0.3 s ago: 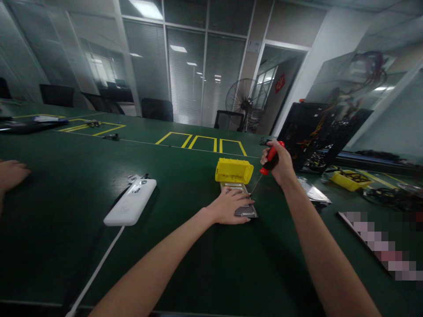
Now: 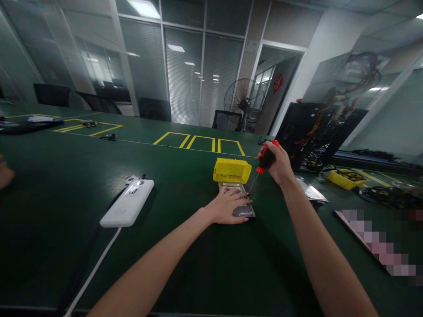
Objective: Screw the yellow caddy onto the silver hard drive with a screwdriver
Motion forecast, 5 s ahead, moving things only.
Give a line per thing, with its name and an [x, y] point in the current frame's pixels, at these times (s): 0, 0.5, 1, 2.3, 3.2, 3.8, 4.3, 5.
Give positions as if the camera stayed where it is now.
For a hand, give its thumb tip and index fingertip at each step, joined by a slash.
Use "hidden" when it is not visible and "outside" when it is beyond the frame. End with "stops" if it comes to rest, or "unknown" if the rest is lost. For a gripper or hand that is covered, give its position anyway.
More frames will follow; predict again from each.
red and black screwdriver: [260, 169] [259, 168] [261, 169] [274, 187] [265, 196] [258, 191] stops
right hand: [268, 144]/[266, 145] [269, 142]/[263, 143] [272, 139]/[264, 146] [262, 169]/[263, 169] [256, 178]/[259, 175] [252, 223]/[249, 201] [248, 219]/[248, 194] [249, 220]/[249, 191]

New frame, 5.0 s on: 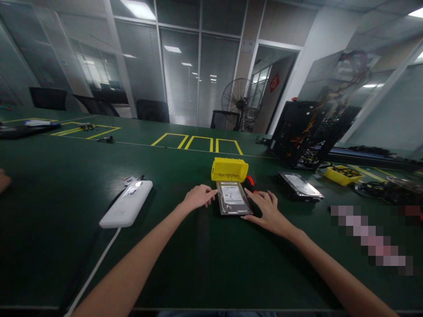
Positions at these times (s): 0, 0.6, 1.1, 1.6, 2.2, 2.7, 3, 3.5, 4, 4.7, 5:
silver hard drive with dark edges: [233, 198] [229, 199] [193, 195] [183, 181] [182, 177] stops
silver hard drive with white label: [301, 186] [301, 186] [301, 186] [301, 186] [301, 186] [295, 184] [259, 189] [233, 191] [236, 199] [244, 210] [244, 210]
left hand: [219, 190]/[214, 200] [231, 237]/[219, 212] [186, 214]/[177, 210] [176, 195]/[166, 191] [174, 189]/[168, 183] [225, 206]/[222, 206] [237, 213]/[229, 187] [241, 216]/[219, 179] [243, 236]/[225, 183] [240, 240]/[230, 185] [239, 240]/[232, 185]
right hand: [246, 217]/[246, 189] [237, 218]/[243, 186] [195, 214]/[204, 183] [181, 194]/[193, 173] [269, 174]/[280, 164] [286, 178]/[303, 170] [260, 193]/[266, 177] [229, 199]/[239, 182] [226, 204]/[242, 188] [245, 184]/[251, 180] [242, 171]/[245, 164]

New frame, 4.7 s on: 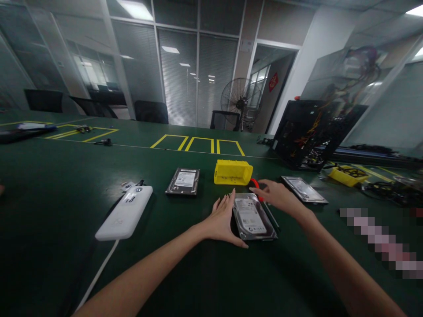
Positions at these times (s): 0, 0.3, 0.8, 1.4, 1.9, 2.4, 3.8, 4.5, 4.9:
yellow plastic bin: [233, 173] [233, 173] [240, 178] stops
left hand: [249, 251]/[235, 189] [249, 251]/[237, 190] [249, 252]/[238, 192] [247, 247]/[239, 193] [248, 246]/[239, 194] [249, 246]/[241, 196] unknown
right hand: [251, 188]/[256, 183] [246, 173]/[248, 166] [255, 176]/[257, 174] [251, 183]/[249, 183] [236, 183]/[235, 182] [234, 183]/[232, 181] [233, 192]/[232, 193] stops

